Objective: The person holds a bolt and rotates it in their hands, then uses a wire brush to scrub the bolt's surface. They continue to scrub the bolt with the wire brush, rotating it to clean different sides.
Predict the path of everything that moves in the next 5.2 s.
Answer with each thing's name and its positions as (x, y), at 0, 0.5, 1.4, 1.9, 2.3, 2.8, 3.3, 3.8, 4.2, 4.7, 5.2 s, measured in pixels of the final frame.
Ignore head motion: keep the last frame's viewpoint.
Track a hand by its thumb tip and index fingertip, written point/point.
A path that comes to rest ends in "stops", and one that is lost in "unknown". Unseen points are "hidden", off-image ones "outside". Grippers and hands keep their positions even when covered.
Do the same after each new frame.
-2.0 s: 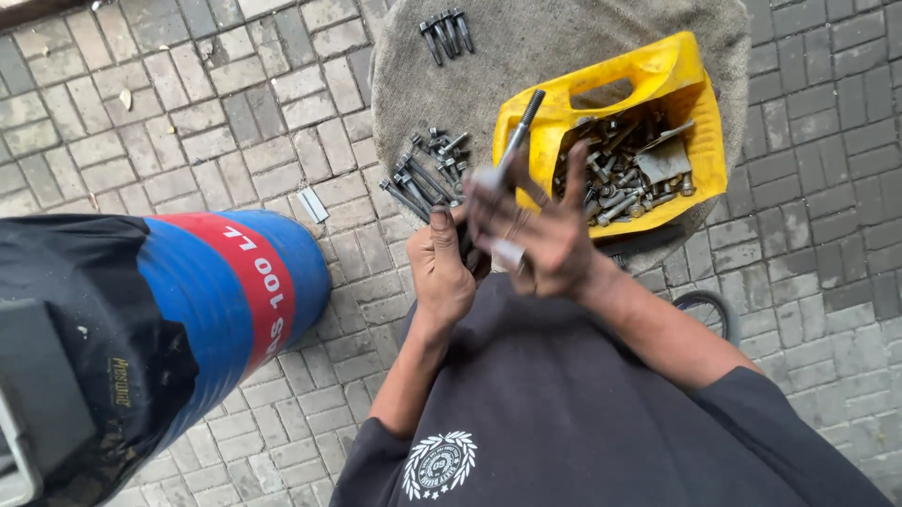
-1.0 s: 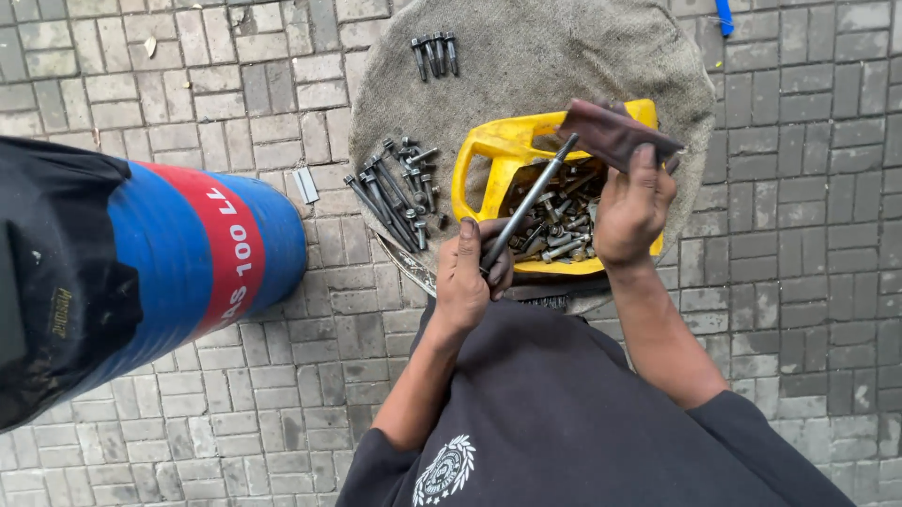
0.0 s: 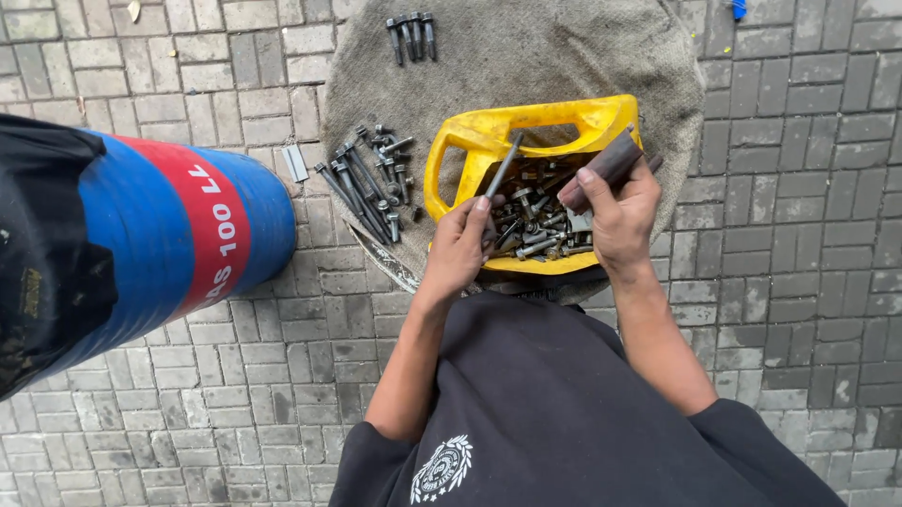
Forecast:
long steel bolt: (496, 183) (493, 182) (486, 182) (485, 186) (484, 179) (478, 187) (476, 188) (470, 185) (470, 191) (480, 209) (485, 210)
folded piece of sandpaper: (603, 169) (528, 167) (491, 169) (484, 160) (460, 198) (482, 156) (484, 151) (465, 184) (475, 150) (499, 163) (467, 221)
left hand: (484, 201)/(506, 202) (477, 221)/(494, 228) (469, 218)/(484, 250) (466, 223)/(481, 257) (454, 214)/(467, 248) (449, 216)/(462, 250) (444, 217)/(455, 249) (443, 220)/(448, 253) (445, 222)/(446, 257) (444, 240)/(443, 273) (476, 243)/(479, 272)
right hand: (580, 168)/(587, 170) (523, 177)/(521, 184) (492, 174)/(480, 187) (499, 164)/(485, 174) (470, 206)/(460, 222) (491, 166)/(479, 178) (492, 157)/(479, 171) (462, 190)/(463, 205) (488, 159)/(476, 168) (506, 171)/(490, 176) (478, 226)/(471, 234)

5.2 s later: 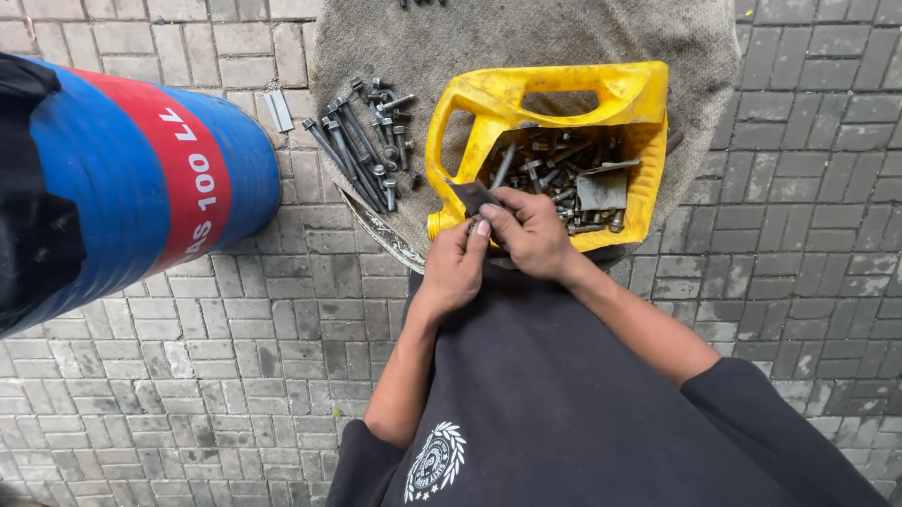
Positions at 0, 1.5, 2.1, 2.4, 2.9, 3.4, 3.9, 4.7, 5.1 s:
long steel bolt: (495, 186) (502, 208) (525, 211) (542, 221) (566, 258) (578, 277) (549, 288) (460, 253) (443, 259)
folded piece of sandpaper: (475, 197) (543, 152) (579, 163) (577, 169) (596, 195) (600, 214) (574, 219) (627, 251) (678, 291)
wire brush: (545, 266) (545, 266) (545, 266) (545, 266) (545, 266) (545, 266) (545, 266) (592, 257) (649, 297)
left hand: (483, 221)/(484, 252) (485, 256)/(483, 256) (507, 267)/(502, 264) (546, 291)/(527, 271) (573, 350)/(538, 209) (605, 365)/(559, 208) (572, 376)/(540, 229) (427, 334)/(465, 189) (418, 332)/(458, 197)
right hand: (487, 203)/(478, 212) (545, 160)/(534, 164) (554, 190)/(569, 170) (552, 192)/(571, 167) (561, 236)/(590, 189) (567, 259)/(594, 208) (566, 241)/(576, 215) (650, 252)/(646, 248) (722, 298)/(696, 284)

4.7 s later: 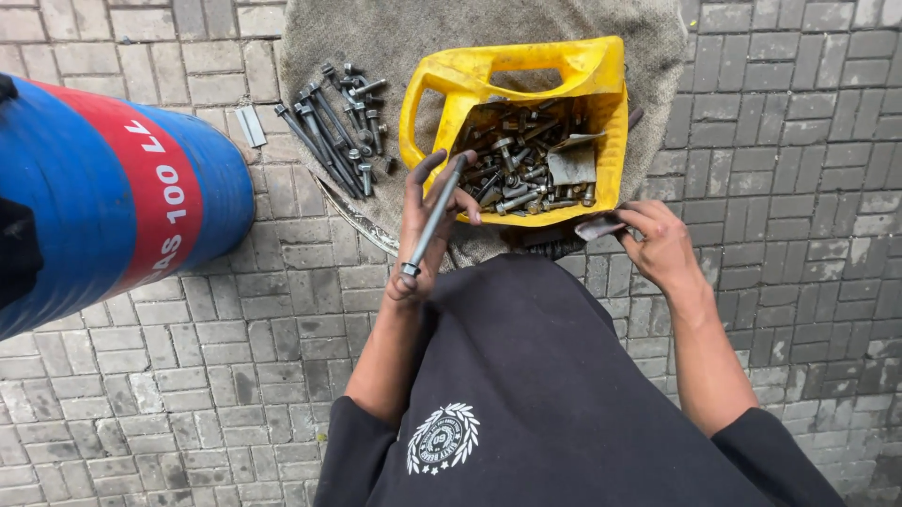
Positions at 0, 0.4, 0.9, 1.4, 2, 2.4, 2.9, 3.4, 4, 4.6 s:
long steel bolt: (435, 215) (418, 213) (412, 244) (414, 232) (433, 223) (436, 222) (443, 215) (443, 207) (436, 215) (451, 214)
folded piece of sandpaper: (599, 227) (650, 252) (623, 155) (524, 155) (432, 217) (448, 213) (421, 257) (416, 281) (429, 232) (443, 154)
wire brush: (567, 238) (623, 263) (582, 162) (514, 159) stops
left hand: (407, 296)/(437, 155) (397, 282)/(430, 155) (384, 326)/(419, 171) (381, 336)/(417, 150) (420, 336)/(428, 138) (409, 301)/(446, 132) (450, 293)/(438, 128) (415, 333)/(449, 127) (414, 328)/(430, 116) (456, 282)/(418, 127)
right hand: (621, 226)/(617, 222) (691, 252)/(666, 242) (648, 167)/(641, 153) (538, 186)/(549, 163) (447, 221)/(435, 218) (449, 212)/(439, 211) (445, 267)/(438, 256) (439, 274)/(433, 277) (448, 238)/(436, 235) (458, 155)/(450, 154)

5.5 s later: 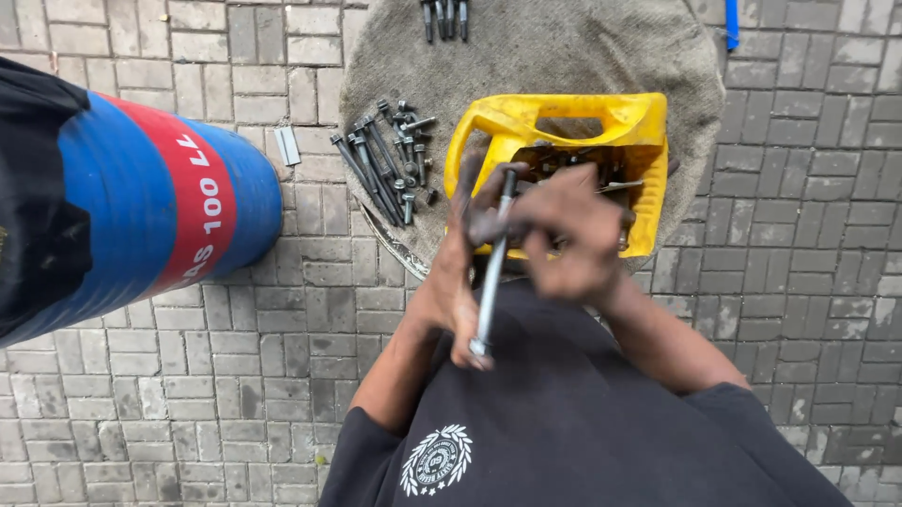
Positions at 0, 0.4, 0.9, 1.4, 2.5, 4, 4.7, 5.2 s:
long steel bolt: (495, 263) (494, 247) (487, 236) (491, 260) (486, 293) (468, 269) (489, 272) (482, 267)
folded piece of sandpaper: (493, 227) (467, 333) (480, 257) (515, 183) (521, 242) (505, 240) (510, 284) (558, 239)
left hand: (459, 386)/(466, 164) (456, 240)/(476, 131) (530, 261)/(468, 159) (476, 344)/(453, 160) (472, 407)/(463, 198) (430, 343)/(500, 194) (437, 376)/(493, 184) (470, 344)/(496, 186)
right hand: (525, 219)/(501, 229) (496, 324)/(480, 315) (506, 253)/(492, 257) (533, 186)/(514, 185) (531, 236)/(513, 240) (493, 249)/(498, 233) (515, 284)/(509, 267) (550, 239)/(544, 225)

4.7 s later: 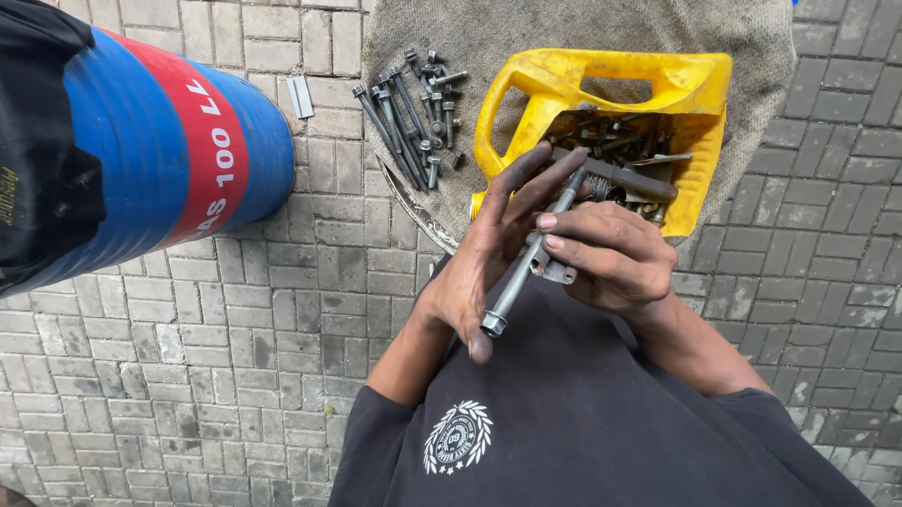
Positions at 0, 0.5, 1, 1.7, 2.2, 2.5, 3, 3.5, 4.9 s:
long steel bolt: (534, 251) (526, 244) (526, 222) (525, 214) (545, 244) (542, 250) (537, 236) (529, 233) (535, 297)
folded piece of sandpaper: (551, 262) (608, 216) (576, 200) (535, 274) (565, 164) (570, 180) (535, 300) (545, 249) (554, 290)
left hand: (473, 360)/(542, 151) (514, 329)/(544, 152) (481, 326)/(535, 149) (524, 328)/(508, 139) (549, 371)/(540, 168) (539, 366)/(535, 157) (515, 359)/(529, 149) (530, 353)/(522, 152) (515, 430)/(547, 211)
right hand: (556, 263)/(551, 244) (600, 215)/(594, 199) (554, 186)/(551, 191) (541, 267)/(528, 273) (572, 166)/(567, 165) (574, 178)/(574, 178) (538, 303)/(524, 284) (552, 247)/(539, 238) (570, 284)/(555, 278)

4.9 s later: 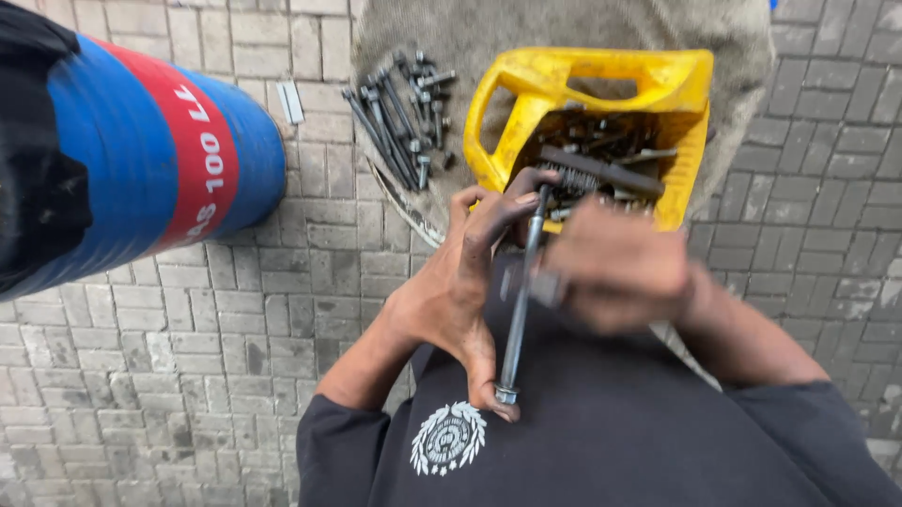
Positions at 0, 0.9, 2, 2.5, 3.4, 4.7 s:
long steel bolt: (523, 293) (519, 302) (526, 319) (525, 315) (501, 276) (520, 216)
folded piece of sandpaper: (541, 286) (545, 252) (562, 255) (562, 239) (512, 286) (547, 173)
left hand: (508, 428)/(531, 207) (503, 428)/(520, 202) (491, 454)/(537, 224) (498, 449)/(537, 214) (489, 405)/(501, 187) (568, 323)/(514, 171)
right hand: (557, 278)/(542, 273) (550, 241)/(551, 231) (560, 247)/(558, 230) (571, 228)/(558, 218) (516, 283)/(515, 265) (533, 215)/(543, 164)

